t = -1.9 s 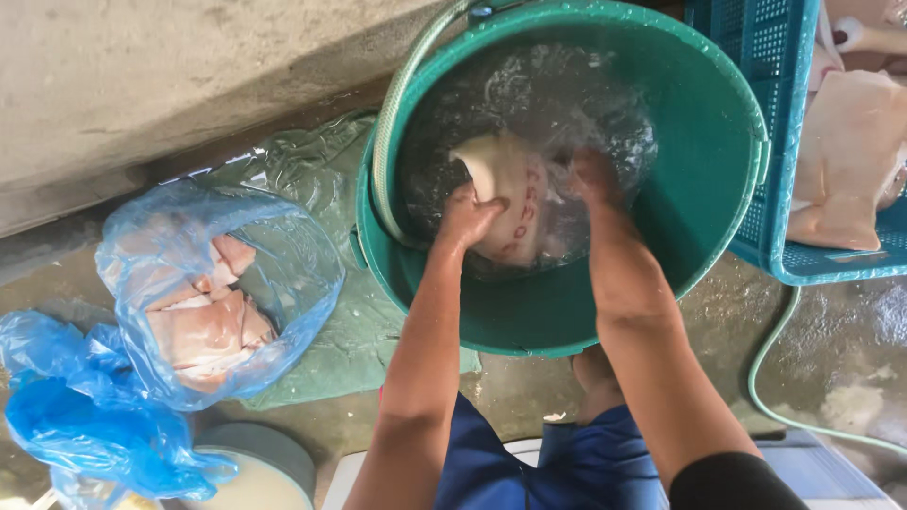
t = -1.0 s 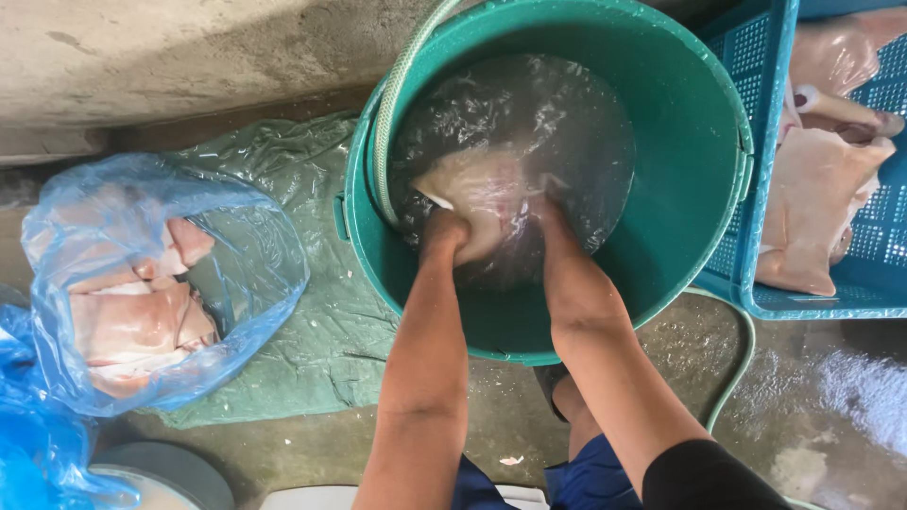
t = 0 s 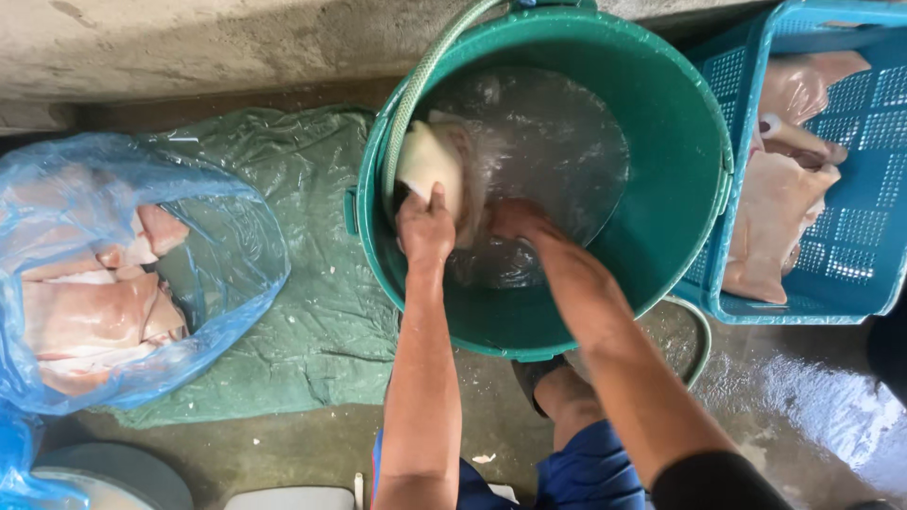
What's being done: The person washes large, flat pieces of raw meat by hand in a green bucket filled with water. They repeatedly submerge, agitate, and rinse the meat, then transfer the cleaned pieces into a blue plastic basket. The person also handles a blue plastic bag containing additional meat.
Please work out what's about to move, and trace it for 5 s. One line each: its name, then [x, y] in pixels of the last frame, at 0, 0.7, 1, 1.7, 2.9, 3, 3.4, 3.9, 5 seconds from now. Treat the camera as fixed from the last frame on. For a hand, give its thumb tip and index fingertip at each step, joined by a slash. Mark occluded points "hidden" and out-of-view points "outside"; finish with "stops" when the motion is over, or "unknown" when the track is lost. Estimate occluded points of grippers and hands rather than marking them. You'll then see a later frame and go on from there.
pork skin slab with red 2303 stamp: [439, 173] [477, 211] [473, 226] [485, 225] [472, 227] [466, 228] [451, 228] [442, 178] [457, 157]
folded pork skin slab with red 990 stamp: hidden [511, 172] [511, 172] [511, 172] [563, 188] [561, 188] [545, 217] [559, 171] [559, 171]
left hand: [439, 189]/[435, 187] [489, 237]/[479, 227] [482, 255]/[485, 252] [508, 237]/[504, 225] [443, 203]/[434, 207] [441, 202]/[429, 206] [410, 202]/[412, 206] [451, 186]/[449, 180] [469, 169]/[463, 157]
right hand: [498, 230]/[488, 224] [507, 125]/[529, 112] [474, 146]/[486, 153] [489, 135]/[486, 127] [546, 202]/[576, 187] [540, 202]/[565, 186] [562, 206]/[559, 186] [508, 223]/[508, 214] [517, 252]/[516, 246]

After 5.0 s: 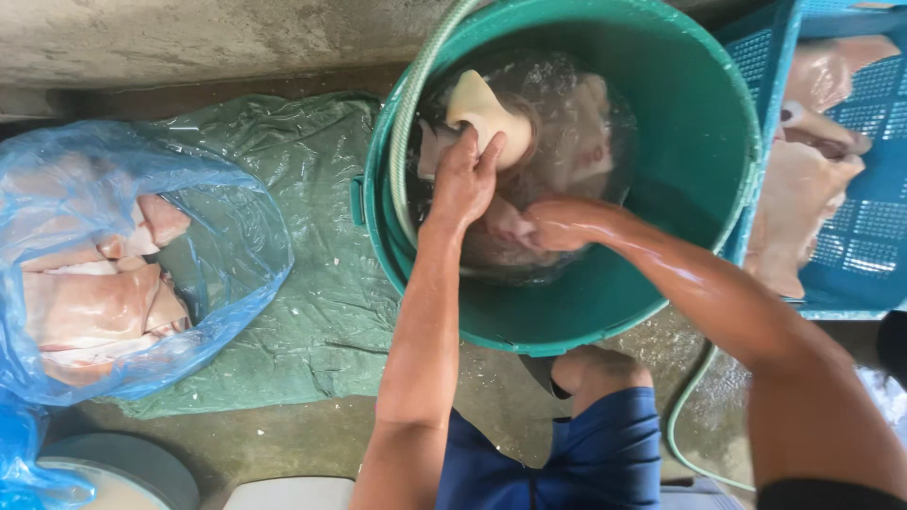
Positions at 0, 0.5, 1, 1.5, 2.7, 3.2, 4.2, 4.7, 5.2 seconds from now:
pork skin slab with red 2303 stamp: [489, 125] [502, 127] [497, 150] [552, 170] outside outside [746, 144] [743, 150] [731, 175]
folded pork skin slab with red 990 stamp: [574, 142] [566, 158] [550, 183] [550, 194] outside [850, 245] [747, 137] [748, 146] [737, 190]
blue plastic basket: [836, 163] [836, 163] [836, 163] [836, 163] [836, 163] [836, 163] [766, 161] [763, 171] [730, 218]
left hand: [502, 137]/[494, 126] [516, 144]/[508, 143] [492, 173]/[479, 186] [549, 198]/[533, 193] outside outside [691, 179]/[674, 157] [684, 179]/[678, 158] [676, 186]/[670, 168]
right hand: [546, 232]/[544, 226] [590, 164]/[590, 168] [510, 159]/[520, 145] [584, 184]/[582, 156] outside outside [834, 205]/[849, 201] [830, 220]/[832, 223] [786, 277]/[785, 279]

